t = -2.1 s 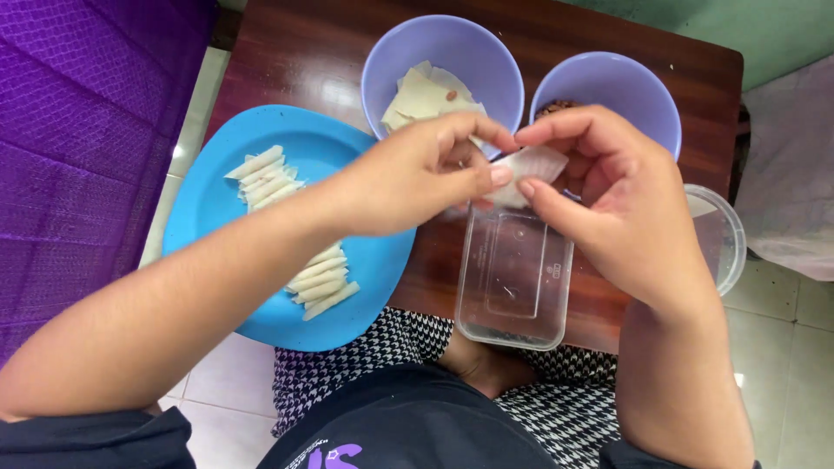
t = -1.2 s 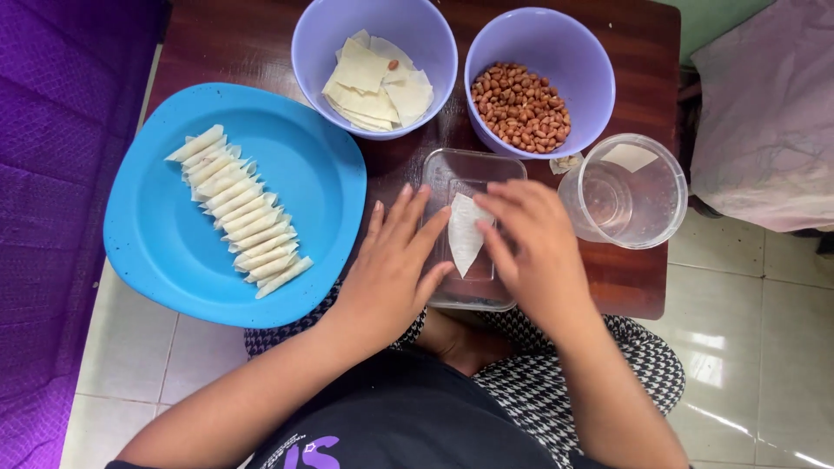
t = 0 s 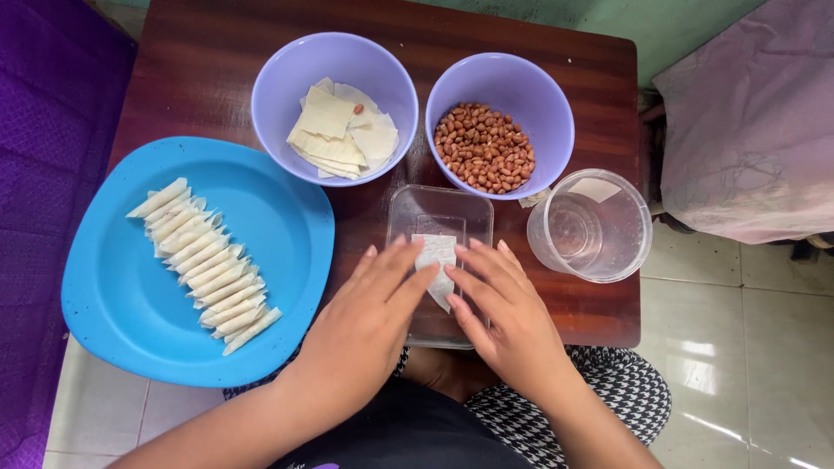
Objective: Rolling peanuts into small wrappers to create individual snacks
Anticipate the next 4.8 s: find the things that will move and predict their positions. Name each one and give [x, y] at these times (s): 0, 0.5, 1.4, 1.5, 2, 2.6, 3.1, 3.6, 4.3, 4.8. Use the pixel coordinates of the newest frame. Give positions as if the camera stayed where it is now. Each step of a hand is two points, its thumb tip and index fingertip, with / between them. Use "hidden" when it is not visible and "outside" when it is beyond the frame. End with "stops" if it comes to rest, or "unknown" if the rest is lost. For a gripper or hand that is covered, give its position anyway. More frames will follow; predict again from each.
left hand: [400, 305]/[434, 268] [454, 152]/[476, 158] [466, 117]/[481, 130] [445, 103]/[474, 121] [446, 122]/[446, 139] [467, 130]/[478, 142] [434, 308]/[445, 288] [430, 273]/[439, 256] stops
right hand: [450, 302]/[445, 271] [537, 155]/[525, 141] [515, 147]/[496, 126] [541, 136]/[506, 123] [495, 155]/[488, 147] [504, 152]/[496, 140] [448, 300]/[446, 289] [438, 300]/[435, 294] [433, 301]/[428, 284] [435, 302]/[429, 291]

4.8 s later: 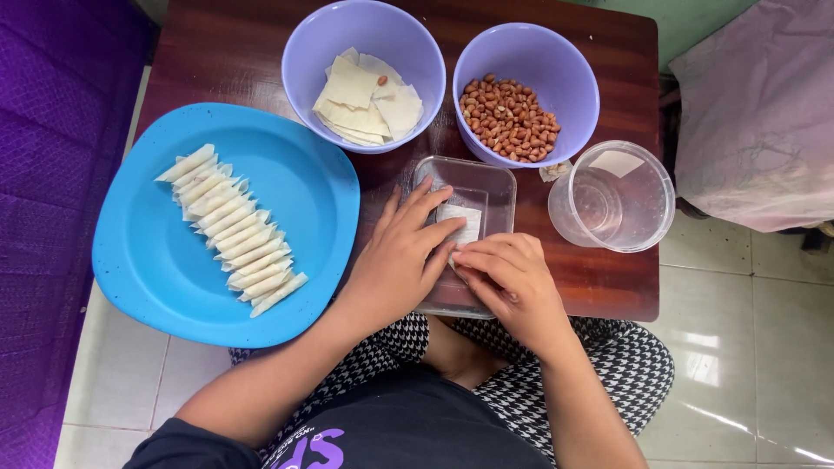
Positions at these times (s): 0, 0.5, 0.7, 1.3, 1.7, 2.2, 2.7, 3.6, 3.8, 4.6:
left hand: [452, 244]/[461, 224] [451, 242]/[460, 223] [455, 244]/[462, 224] [453, 254]/[459, 245] [450, 252]/[458, 241] [452, 268]/[458, 251] [451, 264]/[449, 263] [450, 263]/[449, 266] [452, 259]/[451, 263] [451, 261]/[452, 259]

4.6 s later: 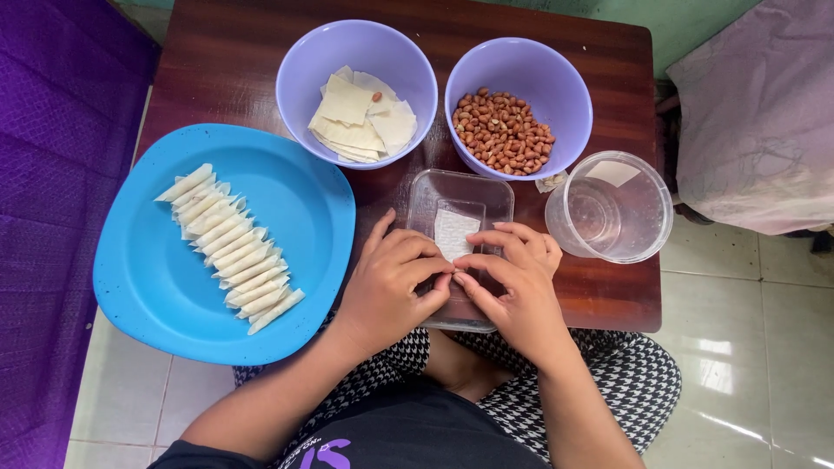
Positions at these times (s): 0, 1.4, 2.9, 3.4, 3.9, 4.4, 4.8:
left hand: [448, 274]/[448, 272] [448, 279]/[445, 269] [449, 267]/[444, 253] stops
right hand: [457, 274]/[456, 264] [460, 275]/[460, 268] [461, 257]/[461, 251] stops

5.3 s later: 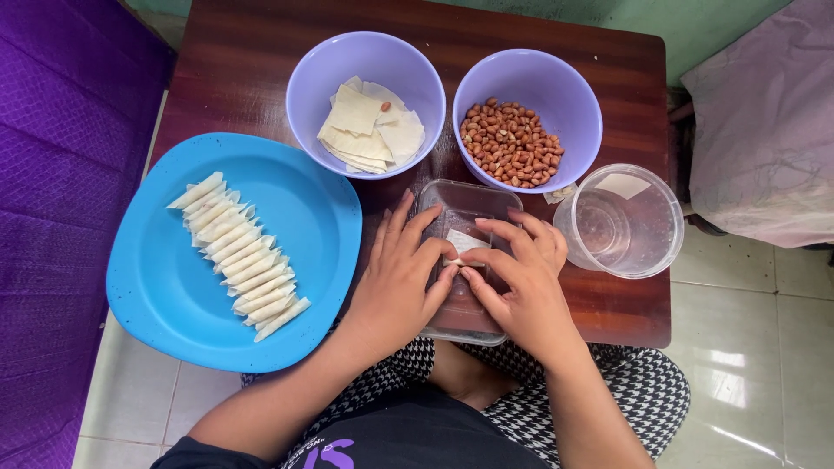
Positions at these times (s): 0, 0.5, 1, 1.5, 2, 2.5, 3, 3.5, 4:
left hand: [455, 269]/[447, 261] [449, 266]/[442, 260] [454, 269]/[447, 260] [456, 269]/[448, 262] [458, 273]/[464, 266] stops
right hand: [462, 270]/[462, 260] [463, 266]/[465, 259] [465, 266]/[465, 259] [461, 271]/[464, 260] [467, 269]/[464, 259] [469, 274]/[466, 258] [635, 229]/[600, 219] [611, 225]/[604, 247] [506, 256]/[480, 243]

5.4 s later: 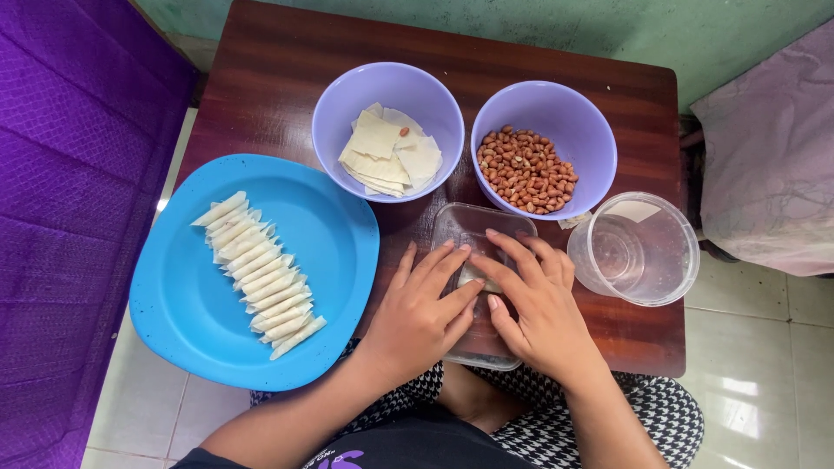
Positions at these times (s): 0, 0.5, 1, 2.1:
left hand: [473, 299]/[479, 284] [474, 299]/[480, 284] [470, 296]/[474, 281] [468, 291]/[459, 285]
right hand: [491, 298]/[470, 261] [483, 297]/[486, 279] [483, 291]/[489, 283] [482, 291]/[480, 284]

